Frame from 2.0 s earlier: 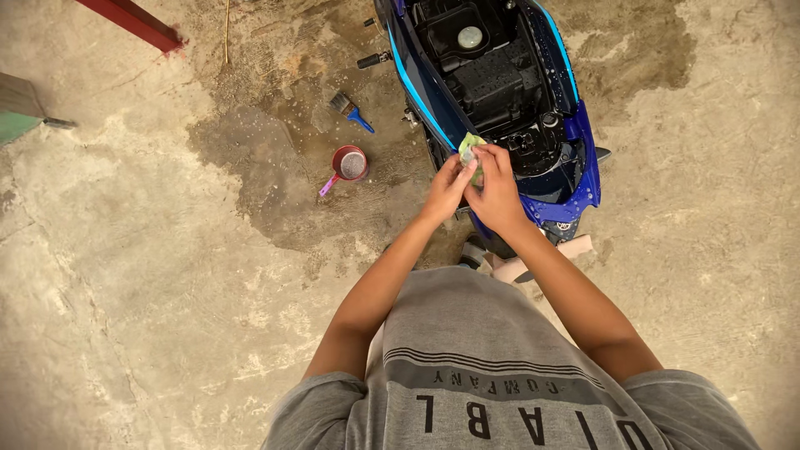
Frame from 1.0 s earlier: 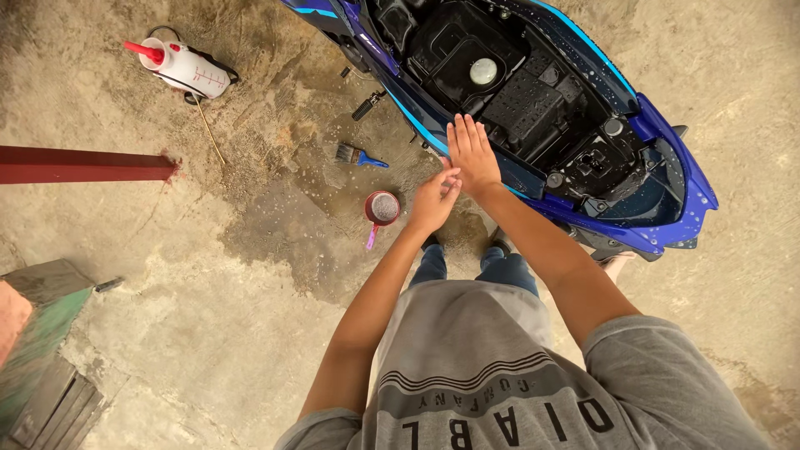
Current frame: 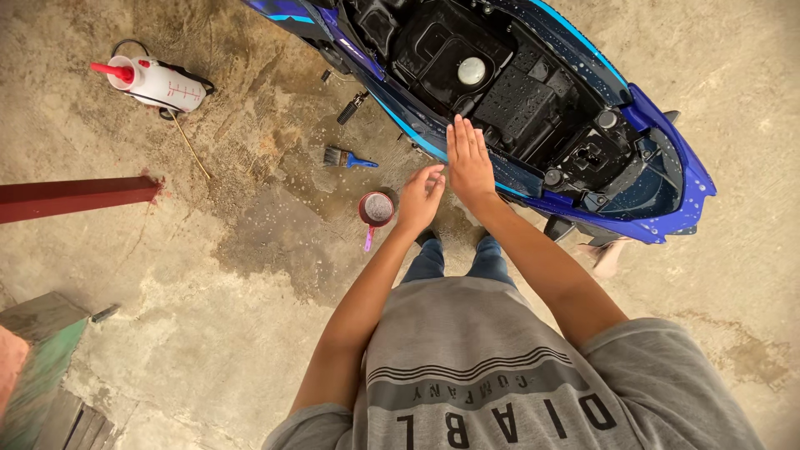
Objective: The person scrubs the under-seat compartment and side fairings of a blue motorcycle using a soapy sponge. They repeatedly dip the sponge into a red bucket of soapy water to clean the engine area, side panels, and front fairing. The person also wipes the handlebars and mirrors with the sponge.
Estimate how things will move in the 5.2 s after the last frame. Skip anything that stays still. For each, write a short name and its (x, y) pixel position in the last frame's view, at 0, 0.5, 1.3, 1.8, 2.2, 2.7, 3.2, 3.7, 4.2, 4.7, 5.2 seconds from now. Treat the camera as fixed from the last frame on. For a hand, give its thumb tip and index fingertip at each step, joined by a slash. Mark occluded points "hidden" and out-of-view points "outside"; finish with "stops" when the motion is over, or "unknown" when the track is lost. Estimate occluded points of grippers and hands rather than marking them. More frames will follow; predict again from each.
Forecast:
green and yellow sponge: hidden (510, 163) (439, 119) (509, 162) (472, 153) hidden hidden hidden hidden hidden hidden
left hand: (442, 178)/(441, 166) (489, 196)/(485, 173) (449, 163)/(438, 137) (466, 175)/(467, 149) (444, 178)/(453, 139) (432, 181)/(439, 136) (416, 156)/(419, 110) (349, 112)/(350, 72) (408, 147)/(414, 103) (414, 155)/(418, 111) (401, 140)/(396, 94)
right hand: (450, 163)/(453, 127) (495, 193)/(507, 161) (433, 152)/(435, 118) (483, 184)/(503, 158) (457, 162)/(473, 140) (450, 152)/(466, 129) (448, 144)/(464, 122) (370, 96)/(372, 66) (454, 140)/(472, 119) (433, 139)/(443, 116) (406, 125)/(411, 95)

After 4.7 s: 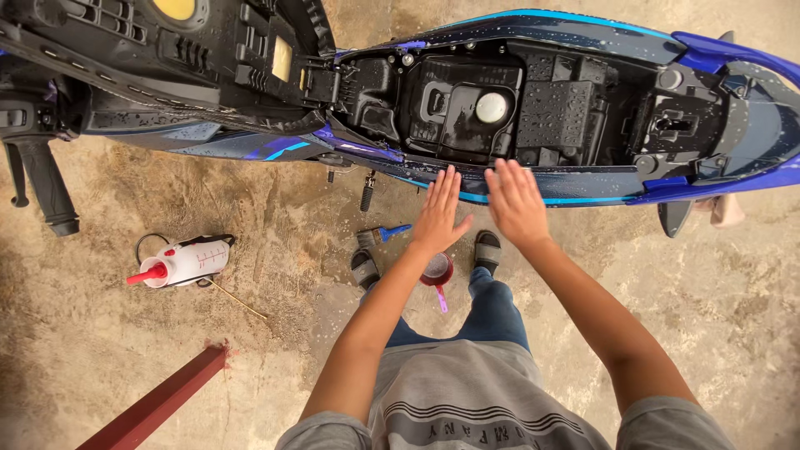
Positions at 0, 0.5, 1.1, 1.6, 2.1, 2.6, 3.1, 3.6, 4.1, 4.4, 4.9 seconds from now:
green and yellow sponge: hidden hidden hidden (370, 142) (367, 146) (405, 145) (417, 151) (647, 181) (519, 186) (517, 196) (445, 188)
left hand: (472, 216)/(455, 174) (452, 208)/(423, 169) (369, 208)/(343, 169) (364, 191)/(350, 165) (370, 142)/(348, 135) (400, 147)/(379, 138) (410, 153)/(387, 142) (636, 190)/(653, 156) (516, 183)/(518, 156) (515, 195)/(518, 172) (450, 191)/(441, 172)
right hand: (491, 194)/(491, 168) (449, 192)/(440, 163) (359, 160)/(340, 136) (367, 166)/(346, 144) (423, 187)/(408, 157) (479, 199)/(487, 170) (480, 199)/(489, 171) (604, 227)/(626, 212) (635, 181)/(645, 173) (573, 200)/(582, 185) unknown

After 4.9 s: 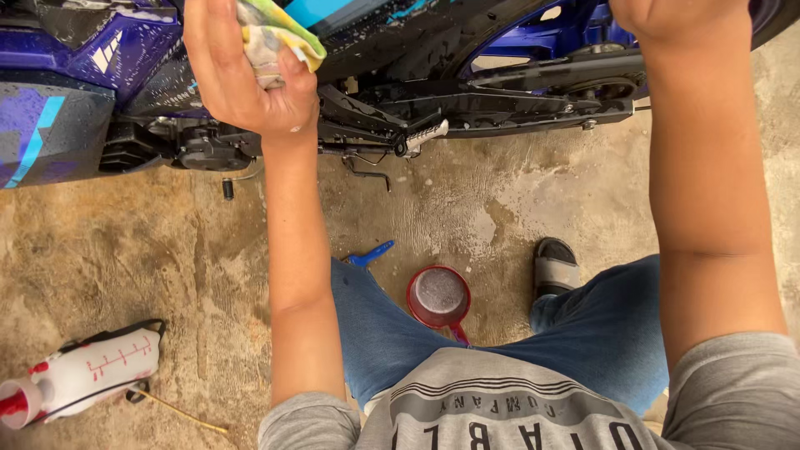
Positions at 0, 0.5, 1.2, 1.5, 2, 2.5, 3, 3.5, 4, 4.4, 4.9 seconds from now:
green and yellow sponge: (278, 41) (448, 40) (346, 80) (392, 52) outside outside outside outside (412, 44) (342, 16) (283, 62)
left hand: (293, 42)/outside (428, 52)/(429, 25) (370, 67)/(343, 59) (410, 43)/(381, 38) (475, 51)/(469, 12) (413, 49)/(369, 35) (405, 70)/(358, 66) (392, 94)/(342, 70) (369, 101)/(299, 84) (372, 108)/(308, 81) (313, 139)/(260, 115)

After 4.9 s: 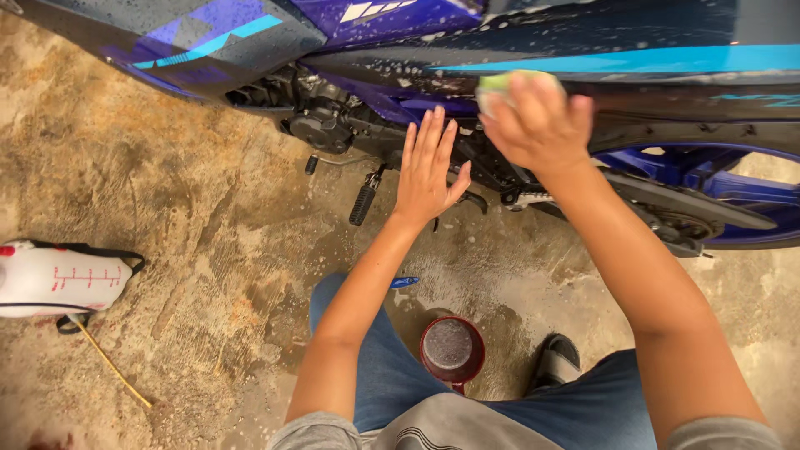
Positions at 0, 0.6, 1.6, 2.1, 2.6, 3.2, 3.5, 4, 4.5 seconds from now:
green and yellow sponge: (510, 90) (415, 104) (413, 189) hidden hidden hidden hidden (450, 203) (428, 172)
red dipper with purple handle: (452, 350) (452, 350) (452, 350) (455, 345) (469, 259) stops
left hand: (465, 160)/(447, 121) (416, 191)/(409, 172) (425, 211)/(421, 207) (475, 267)/(471, 261) (465, 254)/(460, 247) (468, 251)/(463, 243) (467, 244)/(463, 236) (454, 209)/(443, 193) (415, 168)/(412, 160)
right hand: (496, 116)/(500, 91) (431, 127)/(409, 103) (429, 204)/(417, 187) (466, 315)/(461, 303) (472, 242)/(477, 229) (449, 253)/(451, 241) (447, 248)/(449, 241) (464, 203)/(458, 192) (426, 179)/(436, 158)

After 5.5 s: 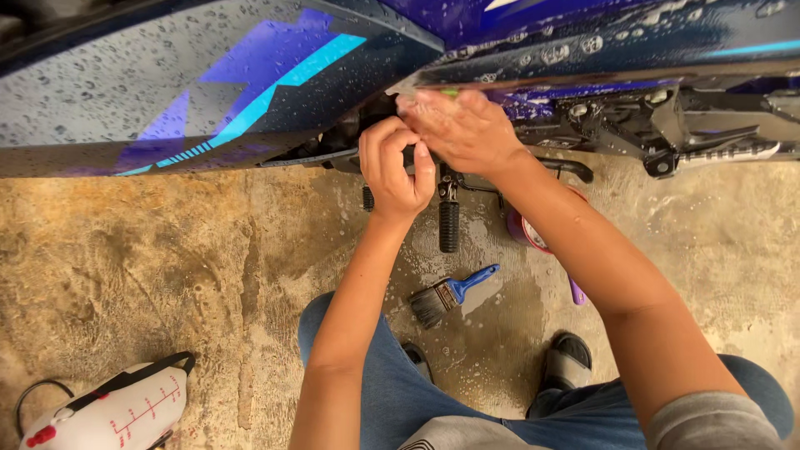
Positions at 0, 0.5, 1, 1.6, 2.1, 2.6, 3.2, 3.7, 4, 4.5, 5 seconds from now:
green and yellow sponge: (444, 96) (583, 97) outside outside outside outside outside (140, 31) outside (451, 17) (146, 130)
left hand: (424, 142)/(418, 132) (433, 180)/(429, 169) (463, 160)/(454, 148) (330, 97)/(271, 49) (257, 109)/(169, 47) (248, 94)/(190, 21) (197, 107)/(104, 31) (114, 139)/(27, 55) (199, 113)/(147, 33) (187, 123)/(144, 46) (64, 153)/(36, 86)
right hand: (434, 118)/(415, 103) (562, 96)/(555, 95) outside outside (302, 28)/outside (355, 47)/outside (185, 45)/outside (185, 77)/(93, 2) (182, 2)/outside (384, 56)/outside (180, 169)/(132, 146)

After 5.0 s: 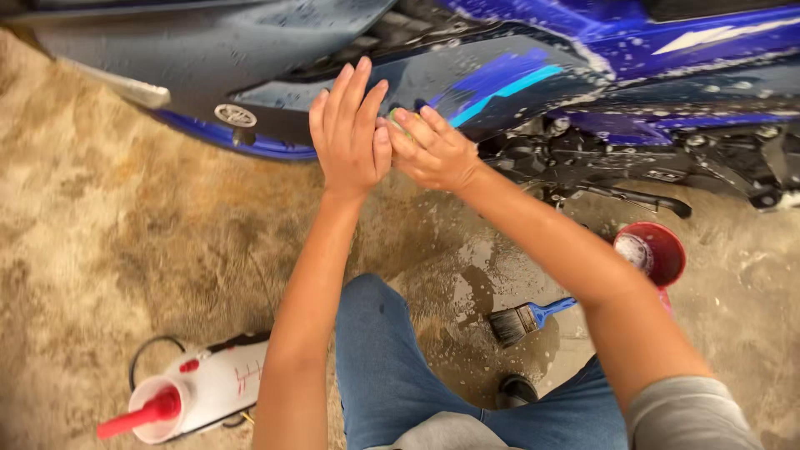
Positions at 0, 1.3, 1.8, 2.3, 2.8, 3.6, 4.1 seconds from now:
green and yellow sponge: (395, 121) hidden (492, 141) (504, 94) (523, 18) hidden hidden
left hand: (382, 122)/(381, 83) (362, 170)/(346, 135) (408, 153)/(380, 128) (417, 97)/(413, 51) (437, 103)/(436, 58) (642, 267)/(646, 256) (642, 297)/(621, 284)
right hand: (402, 151)/(387, 130) (383, 180)/(364, 168) (488, 150)/(475, 152) (506, 27)/outside (511, 43)/outside (663, 238)/(671, 230) (595, 275)/(592, 264)

